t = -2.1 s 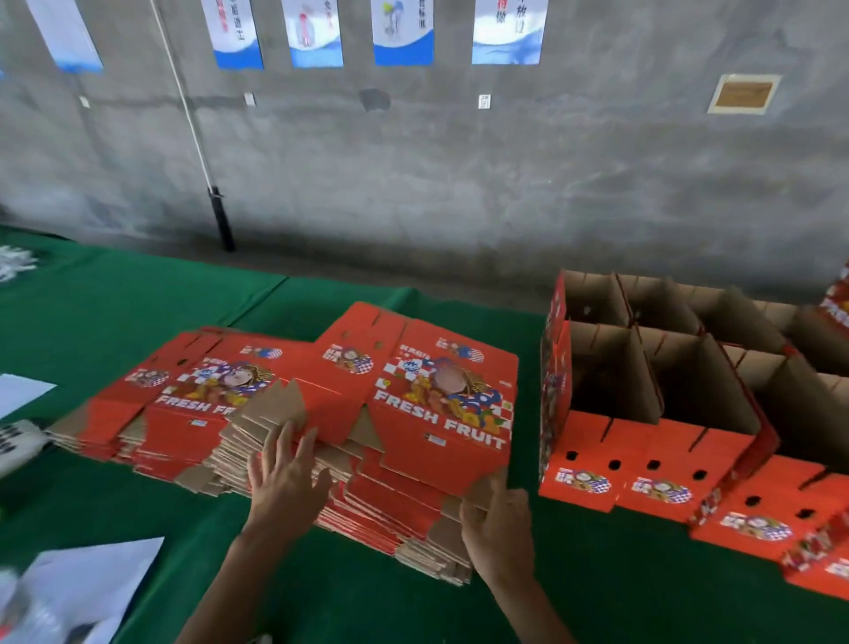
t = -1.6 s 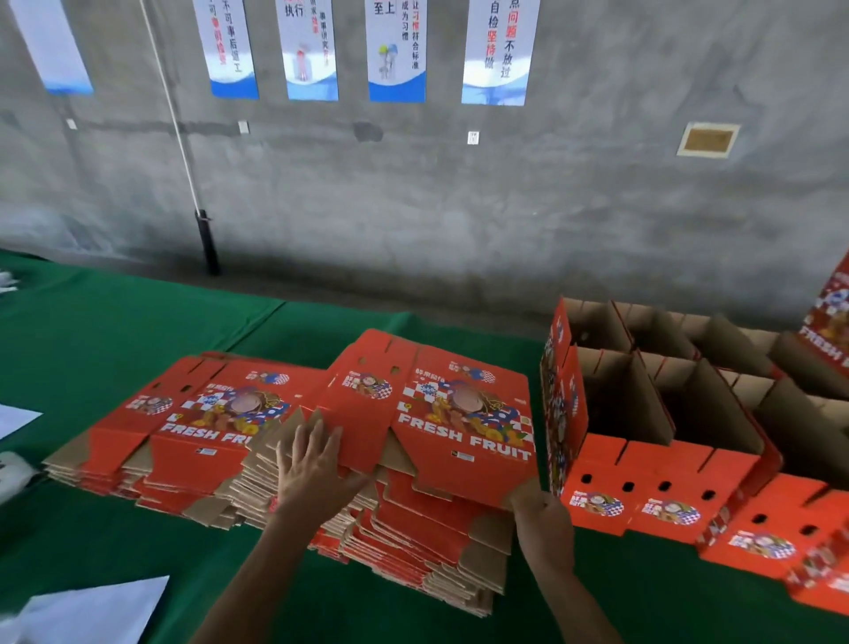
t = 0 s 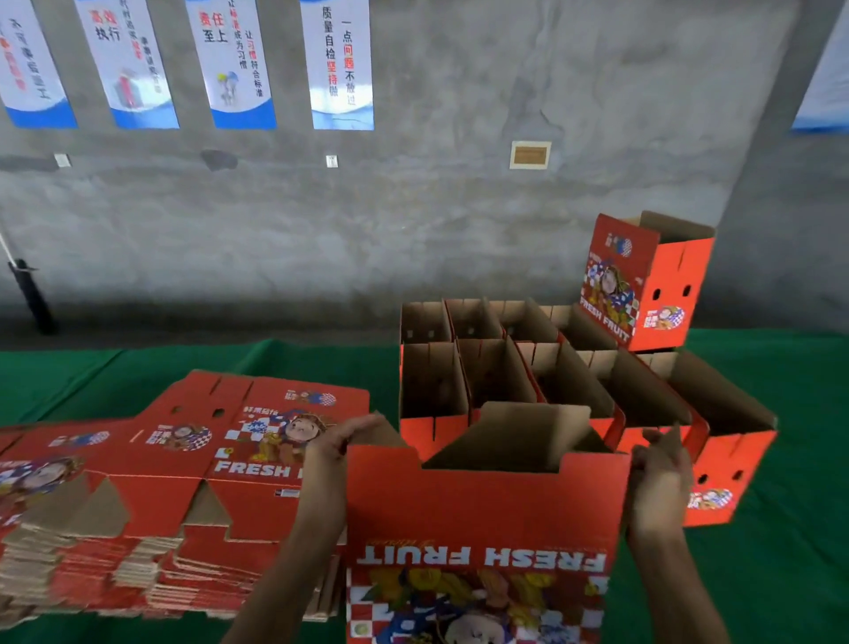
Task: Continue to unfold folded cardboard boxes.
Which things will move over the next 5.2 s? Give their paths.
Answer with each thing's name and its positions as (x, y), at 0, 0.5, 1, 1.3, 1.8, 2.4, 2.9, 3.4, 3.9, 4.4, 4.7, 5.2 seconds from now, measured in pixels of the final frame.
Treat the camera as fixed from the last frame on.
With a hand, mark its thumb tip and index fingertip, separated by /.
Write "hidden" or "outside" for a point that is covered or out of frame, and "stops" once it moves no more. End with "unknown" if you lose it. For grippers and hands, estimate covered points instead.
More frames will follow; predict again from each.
red fresh fruit cardboard box: hidden (476, 559) (485, 564) (499, 566) (500, 560) (496, 572) (497, 574) (477, 582) (475, 565) (525, 326) (626, 271) (817, 271)

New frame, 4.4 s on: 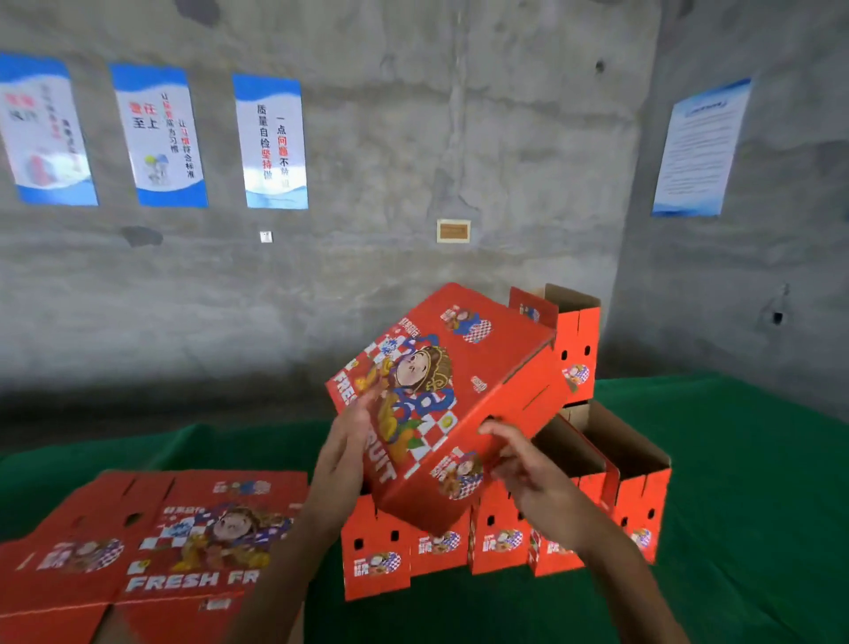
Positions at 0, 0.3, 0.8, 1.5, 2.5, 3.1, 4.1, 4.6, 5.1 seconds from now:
red fresh fruit cardboard box: (444, 401) (520, 348) (658, 339) (647, 366) (654, 371) hidden hidden (624, 396) (624, 396)
red fresh fruit cardboard box: (166, 551) (166, 551) (166, 551) (166, 551) (166, 551) (166, 551) (160, 523) (227, 512) (398, 580)
left hand: (366, 411)/(379, 393) (466, 377)/(477, 362) (626, 351)/(615, 355) (667, 379)/(652, 363) (638, 411)/(628, 390) (271, 551)/(266, 515) (72, 623)/(42, 601) outside (220, 486)/(242, 466)
right hand: (508, 475)/(480, 429) (547, 459)/(519, 430) (671, 425)/(651, 407) (652, 432)/(650, 411) (637, 427)/(640, 417) (332, 539)/(346, 506) (256, 540)/(276, 507) (337, 453)/(331, 429) (502, 461)/(486, 465)

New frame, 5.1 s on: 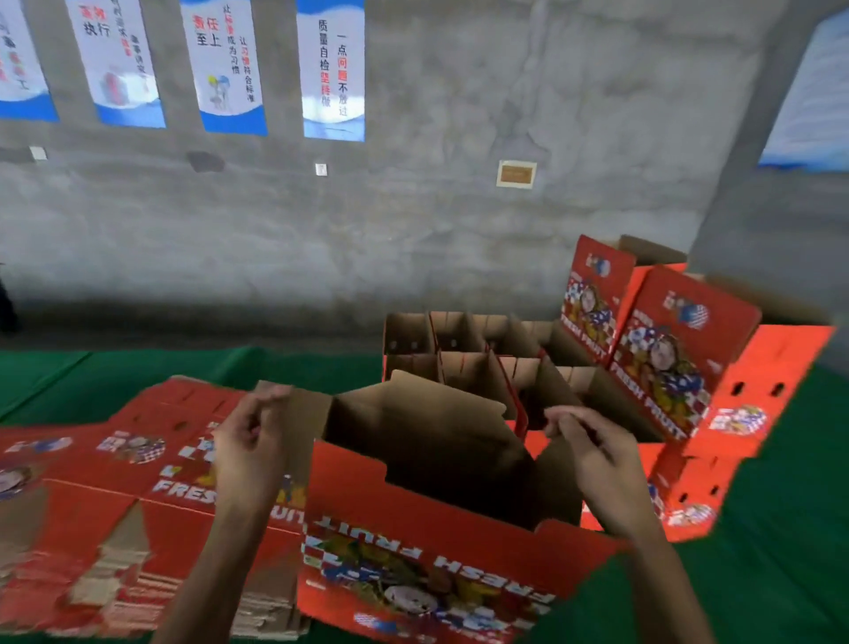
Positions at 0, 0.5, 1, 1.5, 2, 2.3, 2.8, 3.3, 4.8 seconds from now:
red fresh fruit cardboard box: (438, 518) (445, 562) (453, 561) (457, 557) (456, 574) (456, 580) (451, 574) (439, 565) (625, 250)
left hand: (270, 402)/(291, 386) (323, 467)/(349, 451) (399, 492)/(371, 450) (397, 514)/(412, 510) (409, 496)/(407, 503) (413, 489)/(410, 474) (416, 480)/(408, 454) (404, 476)/(392, 451) (603, 284)/(594, 270)
right hand: (562, 416)/(543, 418) (608, 483)/(596, 476) (529, 504)/(523, 483) (513, 459)/(520, 487) (521, 497)/(498, 511) (467, 547)/(489, 479) (561, 524)/(543, 557) (535, 615)/(515, 605) (614, 345)/(607, 321)

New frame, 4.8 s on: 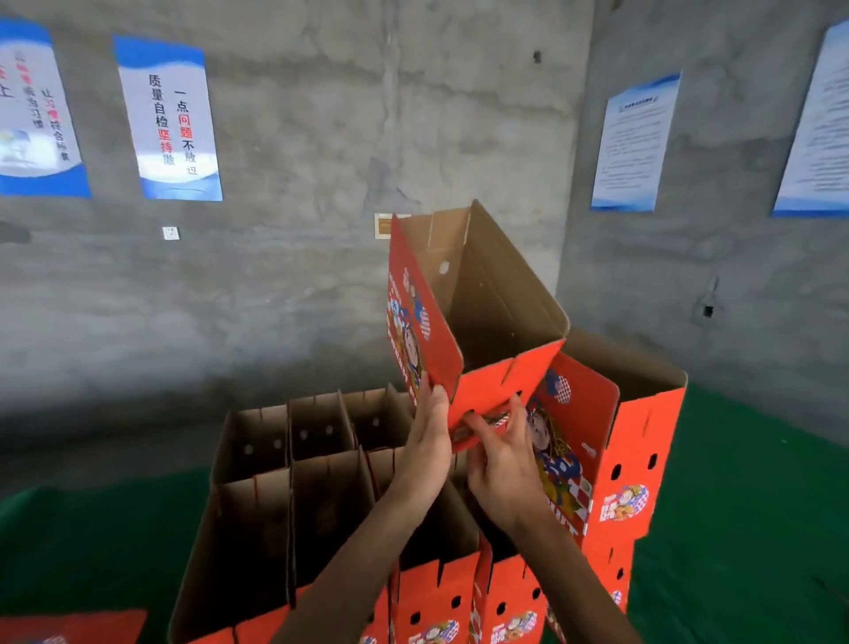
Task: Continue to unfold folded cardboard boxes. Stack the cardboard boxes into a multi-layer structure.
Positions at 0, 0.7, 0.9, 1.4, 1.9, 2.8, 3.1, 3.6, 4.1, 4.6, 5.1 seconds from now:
red fresh fruit cardboard box: (471, 325) (452, 373) (452, 367) stops
red fresh fruit cardboard box: (73, 629) (73, 629) (73, 629) (73, 629) (73, 629) outside outside outside outside outside outside
left hand: (442, 385)/(435, 361) (430, 371)/(439, 384) (431, 382)/(441, 390) (196, 544)/(199, 504) outside outside outside outside outside outside outside
right hand: (473, 451)/(464, 417) (448, 418)/(445, 390) (441, 420)/(438, 392) (236, 552)/(261, 500) outside outside outside outside outside (271, 604)/(231, 608) (459, 611)/(434, 610)

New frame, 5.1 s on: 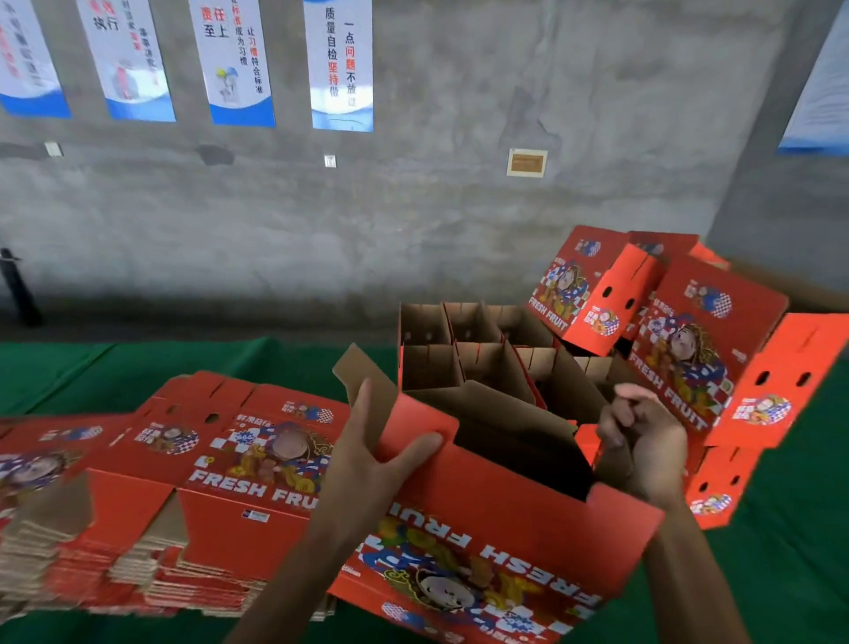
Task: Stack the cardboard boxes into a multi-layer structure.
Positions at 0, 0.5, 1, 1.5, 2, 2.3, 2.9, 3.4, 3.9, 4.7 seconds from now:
red fresh fruit cardboard box: (491, 518) (481, 553) (464, 555) (469, 527) (470, 537) (475, 539) (494, 563) (481, 566) (468, 569) (462, 516)
left hand: (433, 437)/(371, 374) (423, 485)/(379, 438) (399, 494)/(371, 445) (407, 518)/(426, 498) (420, 512)/(428, 495) (418, 513)/(421, 491) (435, 527)/(439, 501) (426, 526)/(425, 493) (397, 542)/(393, 499) (372, 475)/(382, 459)
right hand: (627, 408)/(615, 396) (592, 450)/(566, 464) (502, 485)/(503, 466) (532, 435)/(514, 431) (497, 495)/(519, 446) (500, 506)/(502, 481) (577, 476)/(566, 484) (573, 581)/(557, 582) (557, 569)/(548, 575) (546, 522)/(534, 496)

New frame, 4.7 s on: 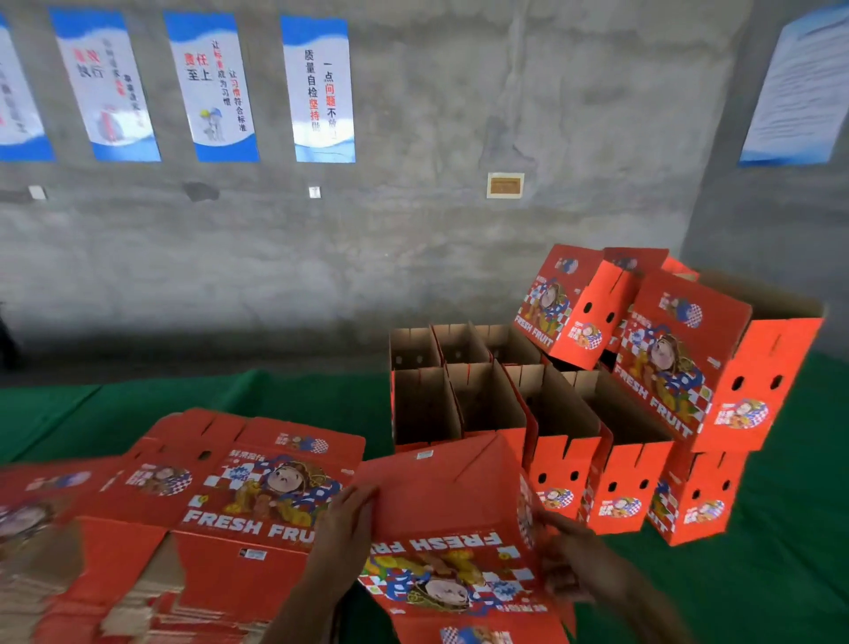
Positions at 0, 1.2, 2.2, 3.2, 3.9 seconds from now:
red fresh fruit cardboard box: (458, 538) (432, 319) (520, 301) stops
red fresh fruit cardboard box: (225, 502) (225, 502) (225, 502) (225, 502) (207, 515)
left hand: (367, 502)/(377, 486) (426, 378)/(440, 371) (493, 309)/(499, 311) (205, 526)/(168, 499) (119, 561)/(95, 541)
right hand: (541, 538)/(529, 513) (463, 407)/(451, 392) (516, 347)/(512, 328) (322, 565)/(327, 562) (277, 594)/(292, 580)

